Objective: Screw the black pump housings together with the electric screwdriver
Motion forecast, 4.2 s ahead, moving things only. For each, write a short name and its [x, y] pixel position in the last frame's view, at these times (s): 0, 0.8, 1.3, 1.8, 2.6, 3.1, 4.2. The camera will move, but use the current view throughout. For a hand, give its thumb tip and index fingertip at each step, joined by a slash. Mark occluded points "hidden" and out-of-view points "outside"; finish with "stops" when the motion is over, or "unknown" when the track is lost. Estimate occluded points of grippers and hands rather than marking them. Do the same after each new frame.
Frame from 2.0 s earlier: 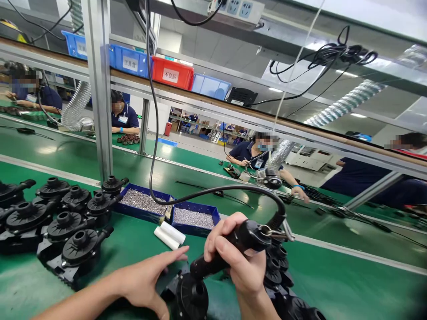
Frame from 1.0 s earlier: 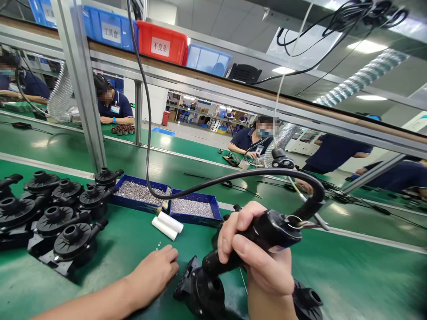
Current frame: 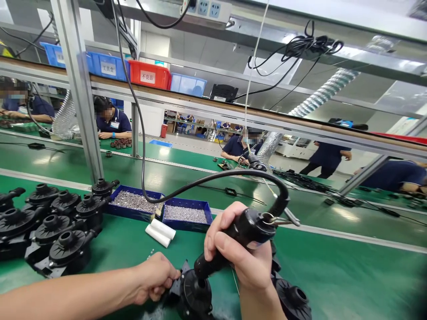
black electric screwdriver: [235, 242] [205, 237] [202, 239] [204, 238] [198, 226] [215, 220] [190, 219]
black pump housing: [191, 295] [197, 295] [196, 295] [195, 295] [179, 277] [179, 277] [180, 274]
left hand: [181, 281]/[170, 276] [186, 296]/[178, 282] [188, 295]/[174, 281] [189, 296]/[180, 282] [150, 248]/[153, 254] [157, 256]/[162, 260] [178, 276]/[176, 279]
right hand: [214, 232]/[223, 227] [191, 242]/[197, 226] [188, 259]/[193, 237] [189, 267]/[195, 242] [177, 227]/[184, 223] [201, 210]/[209, 210] [173, 215]/[183, 215]

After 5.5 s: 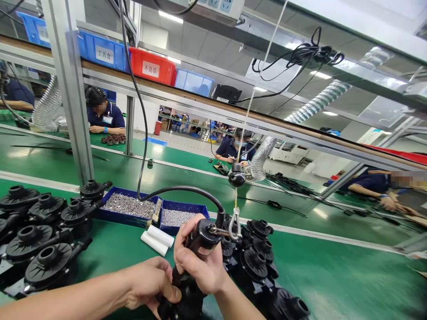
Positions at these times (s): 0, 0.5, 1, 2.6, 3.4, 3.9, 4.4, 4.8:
black electric screwdriver: [198, 247] [195, 248] [204, 233] [206, 234] [197, 235] [199, 238] stops
black pump housing: [185, 301] [184, 301] [178, 281] [179, 275] [184, 280] [186, 283] stops
left hand: [174, 301]/[178, 289] [177, 297]/[177, 287] [149, 254]/[150, 260] [174, 283]/[166, 284] unknown
right hand: [176, 253]/[185, 237] [170, 257]/[180, 243] [183, 234]/[192, 227] [186, 230]/[194, 228] [180, 232]/[186, 225] [226, 238]/[187, 225] [203, 240]/[188, 228] [195, 250]/[186, 230]

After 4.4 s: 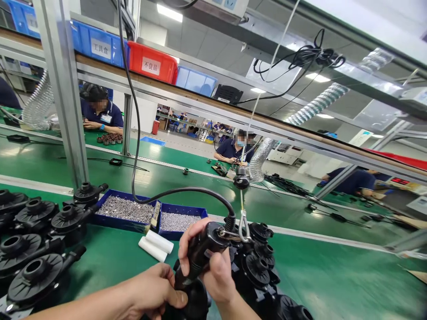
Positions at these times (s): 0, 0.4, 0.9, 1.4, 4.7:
black pump housing: [191, 301] [191, 303] [184, 293] [184, 299] [246, 289]
black pump housing: [37, 283] [37, 283] [37, 283] [37, 283] [37, 319]
left hand: [182, 303]/[176, 285] [184, 299]/[175, 287] [192, 310]/[187, 278] outside/[182, 259] outside/[61, 284]
right hand: [210, 255]/[191, 238] [201, 267]/[189, 241] [182, 249]/[190, 241] [181, 241]/[189, 234] unknown

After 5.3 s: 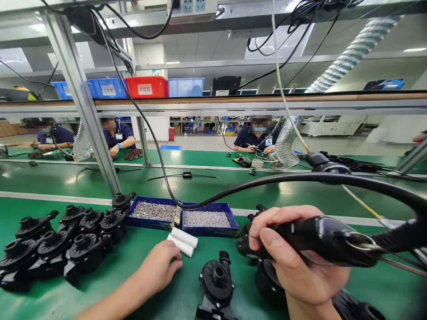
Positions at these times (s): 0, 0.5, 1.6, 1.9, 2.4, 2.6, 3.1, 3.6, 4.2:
black electric screwdriver: [307, 242] [245, 228] [211, 232] [209, 232] [204, 237] [210, 236] [209, 232] [209, 231] [227, 228]
black pump housing: [217, 284] [217, 284] [208, 284] [208, 286] [208, 287] [207, 286] [205, 281] [196, 285] [196, 285]
left hand: [180, 262]/[180, 265] [173, 265]/[177, 278] [207, 293]/[202, 287] [211, 292]/[201, 288] [214, 281]/[199, 277] unknown
right hand: [257, 223]/[271, 223] [220, 219]/[227, 218] [195, 230]/[205, 225] [193, 240]/[202, 230] [191, 237]/[193, 223] [191, 234]/[198, 227] [190, 231]/[196, 227] [189, 225]/[194, 223] [211, 217]/[216, 214]

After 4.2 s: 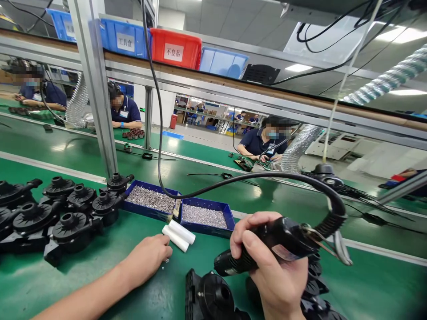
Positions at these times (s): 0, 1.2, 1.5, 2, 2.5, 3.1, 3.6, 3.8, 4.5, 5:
black electric screwdriver: [267, 247] [280, 262] [286, 282] [263, 271] [254, 268] [247, 266] [252, 266] [248, 273] [235, 244] [238, 244]
black pump housing: [212, 300] [212, 300] [225, 319] outside outside outside outside outside outside [211, 309]
left hand: [164, 256]/[162, 265] [186, 291]/[182, 293] [204, 291]/[185, 297] [208, 306]/[199, 302] [207, 303]/[197, 299] [200, 303]/[201, 300] [200, 298]/[194, 289] [171, 254]/[174, 256] [180, 271]/[179, 277] [190, 287]/[186, 292]
right hand: [243, 228]/[250, 225] [252, 241]/[260, 238] [257, 259]/[264, 253] [252, 277]/[246, 253] [231, 274]/[229, 253] [229, 288]/[229, 260] [232, 298]/[231, 268] [221, 287]/[226, 263] [211, 233]/[217, 243] [212, 232]/[216, 232]

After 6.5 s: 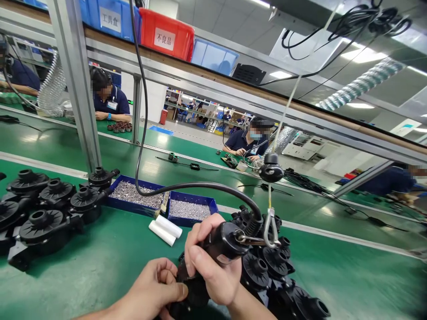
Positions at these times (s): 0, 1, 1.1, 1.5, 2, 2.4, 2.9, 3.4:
black electric screwdriver: [216, 252] [229, 239] [243, 245] [258, 259] [237, 255] [229, 247] [218, 239] [218, 240]
left hand: [188, 289]/[177, 279] [156, 261]/[156, 269] [156, 257]/[155, 269] [182, 270]/[174, 276] unknown
right hand: [191, 241]/[198, 240] [207, 225]/[212, 222] [218, 226]/[225, 225] [232, 237]/[243, 236] [218, 239]/[227, 236] [210, 235]/[219, 232] [199, 227]/[207, 222] [197, 238]/[205, 232]

